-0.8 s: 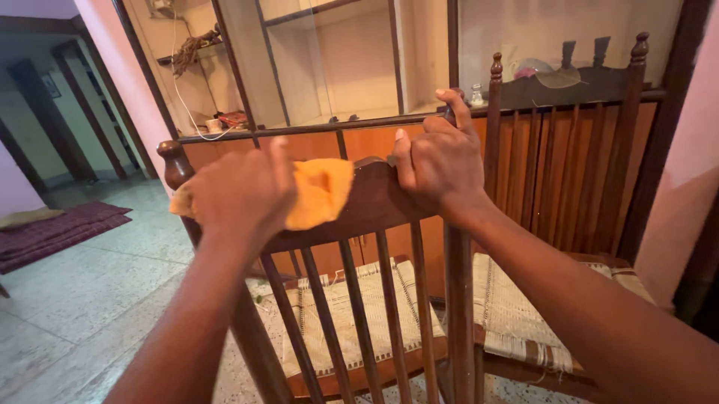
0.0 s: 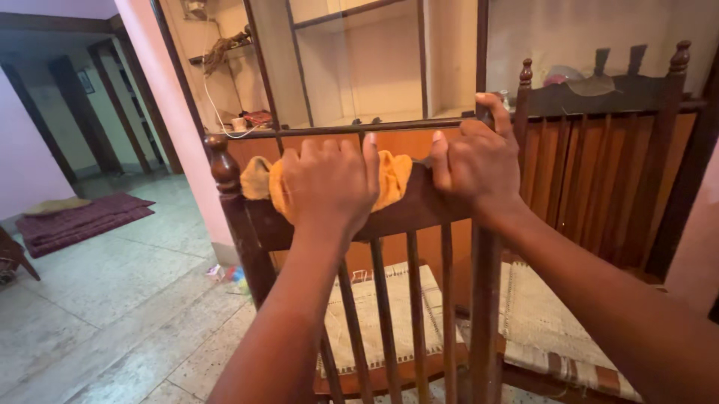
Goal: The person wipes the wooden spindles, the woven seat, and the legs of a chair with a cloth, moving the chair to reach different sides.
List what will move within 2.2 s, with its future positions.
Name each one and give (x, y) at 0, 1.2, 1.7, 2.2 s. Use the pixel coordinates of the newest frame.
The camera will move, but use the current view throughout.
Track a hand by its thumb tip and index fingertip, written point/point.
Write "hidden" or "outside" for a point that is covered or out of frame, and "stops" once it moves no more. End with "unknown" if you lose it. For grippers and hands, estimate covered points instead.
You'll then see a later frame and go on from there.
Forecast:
left hand: (371, 139)/(345, 172) (361, 135)/(340, 174) (366, 136)/(335, 175) (373, 170)/(341, 156)

